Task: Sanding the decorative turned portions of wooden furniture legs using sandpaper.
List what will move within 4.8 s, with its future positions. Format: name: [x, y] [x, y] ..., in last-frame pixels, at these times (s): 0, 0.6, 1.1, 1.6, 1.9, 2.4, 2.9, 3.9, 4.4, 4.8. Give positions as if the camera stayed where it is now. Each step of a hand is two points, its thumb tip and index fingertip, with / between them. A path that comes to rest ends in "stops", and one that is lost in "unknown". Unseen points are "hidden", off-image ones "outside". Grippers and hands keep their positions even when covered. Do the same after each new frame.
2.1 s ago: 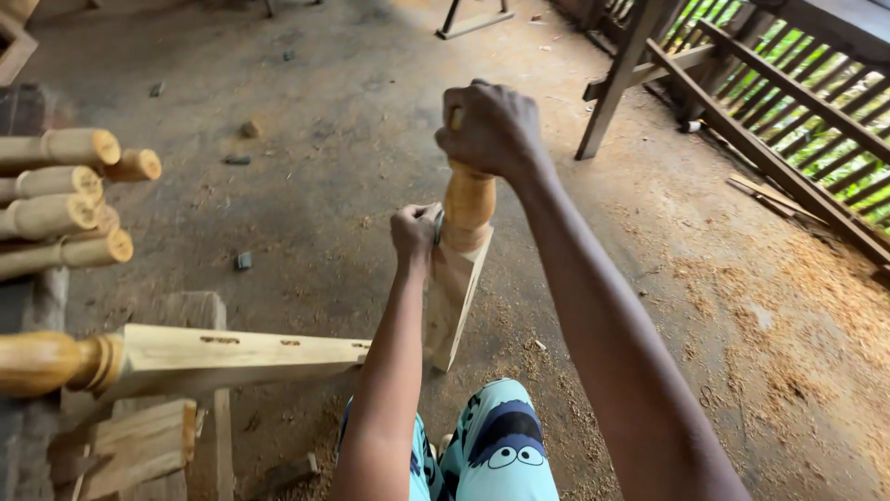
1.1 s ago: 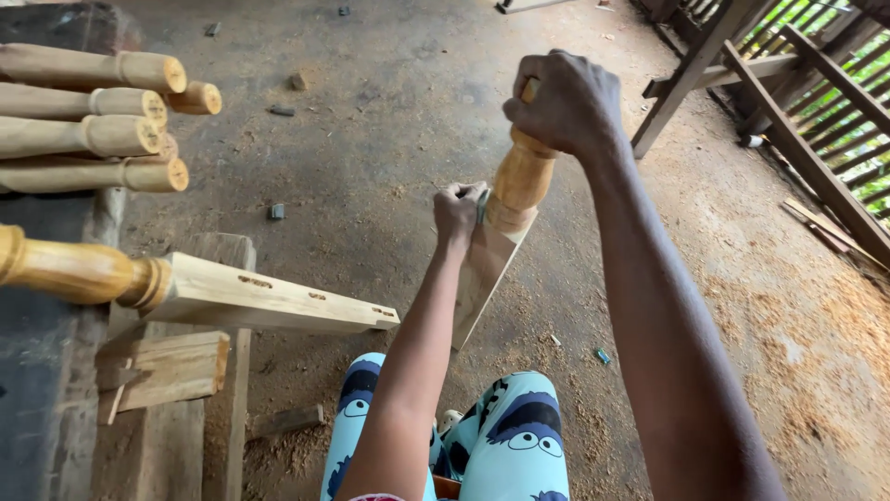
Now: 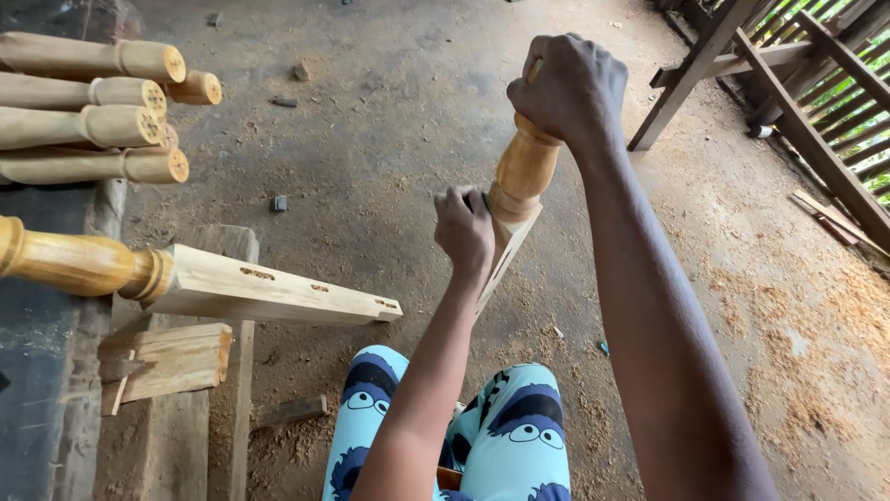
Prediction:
turned wooden furniture leg: [513, 206] [510, 211] [510, 212] [508, 218] [514, 224] [513, 234] [505, 234] stops
small dark folded sandpaper: [485, 203] [485, 190] [487, 194] [485, 200] [489, 229] [489, 228] [480, 227] [479, 227] [475, 235] [480, 220]
left hand: [475, 188]/[468, 195] [475, 176]/[471, 185] [478, 175]/[473, 184] [476, 179]/[471, 188] [484, 205]/[477, 215] [479, 204]/[473, 213] [471, 201]/[466, 213] [469, 205]/[461, 209] [465, 210]/[458, 218] [464, 199]/[457, 206]
right hand: [520, 94]/[530, 82] [518, 93]/[530, 84] [517, 96]/[527, 87] [511, 113]/[522, 99] [528, 116]/[537, 108] [525, 124]/[534, 118] [510, 123]/[516, 116] [508, 120]/[521, 109] [499, 127]/[510, 116] [506, 121]/[519, 110]

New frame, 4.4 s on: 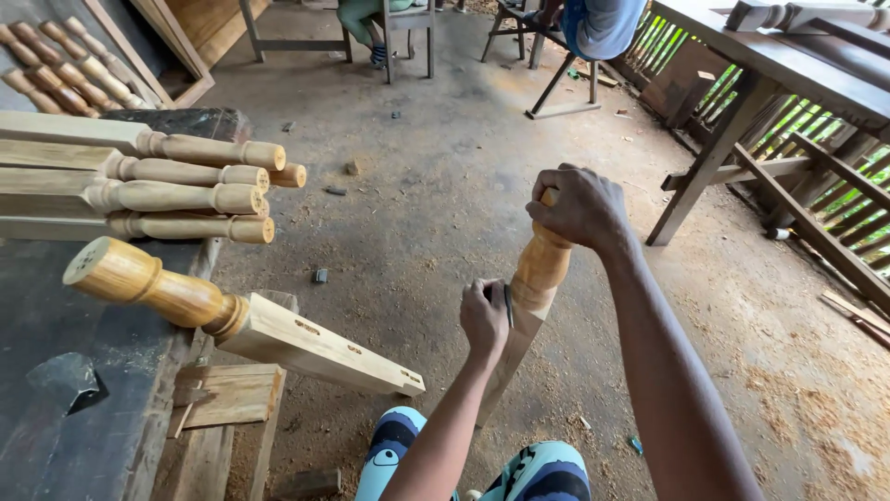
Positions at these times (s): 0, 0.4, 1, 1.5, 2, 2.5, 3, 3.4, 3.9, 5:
turned wooden furniture leg: [531, 296] [533, 292] [537, 293] [534, 294] [532, 292] [527, 292] [543, 286] stops
small dark folded sandpaper: [508, 302] [511, 289] [513, 298] [510, 299] [512, 297] [503, 299] [511, 298] [519, 295] hidden [517, 279]
left hand: [499, 279]/[492, 286] [498, 270]/[491, 276] [506, 276]/[498, 283] [501, 278]/[495, 286] [503, 275]/[495, 283] [505, 295]/[495, 277] [523, 313]/[512, 282] [523, 308]/[517, 279] [510, 329]/[512, 288] [505, 262]/[503, 261]
right hand: [532, 211]/[541, 203] [538, 206]/[548, 198] [545, 206]/[555, 199] [545, 206]/[556, 200] [542, 205]/[552, 199] [529, 201]/[538, 195] [553, 198]/[561, 192] [559, 199]/[567, 191] [556, 199]/[563, 192] [549, 197]/[560, 191]

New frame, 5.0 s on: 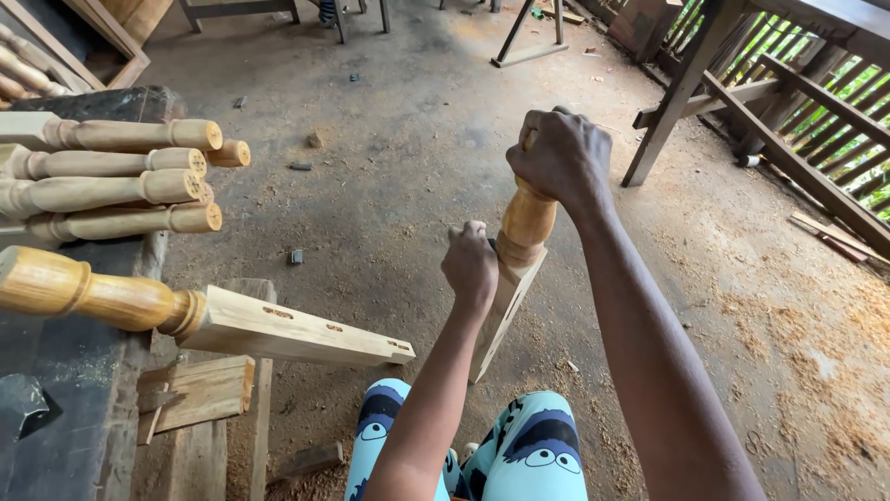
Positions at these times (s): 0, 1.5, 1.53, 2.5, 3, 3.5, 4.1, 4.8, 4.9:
turned wooden furniture leg: [519, 252] [530, 256] [531, 256] [532, 260] [531, 267] [528, 275] [516, 274] stops
small dark folded sandpaper: [492, 246] [492, 233] [490, 234] [502, 254] [502, 260] [491, 258] [480, 263] [489, 255] [492, 261]
left hand: [478, 229]/[477, 229] [497, 228]/[495, 225] [499, 230]/[496, 229] [498, 229]/[497, 233] [503, 243]/[501, 247] [497, 253]/[492, 255] [486, 255]/[477, 257] [485, 231]/[478, 238] [486, 236]/[479, 242]
right hand: [516, 156]/[528, 148] [530, 162]/[539, 155] [532, 163]/[541, 155] [536, 165]/[547, 157] [539, 171]/[546, 163] [521, 163]/[541, 180] [501, 153]/[524, 176] [496, 148]/[521, 169] [497, 149]/[522, 169]

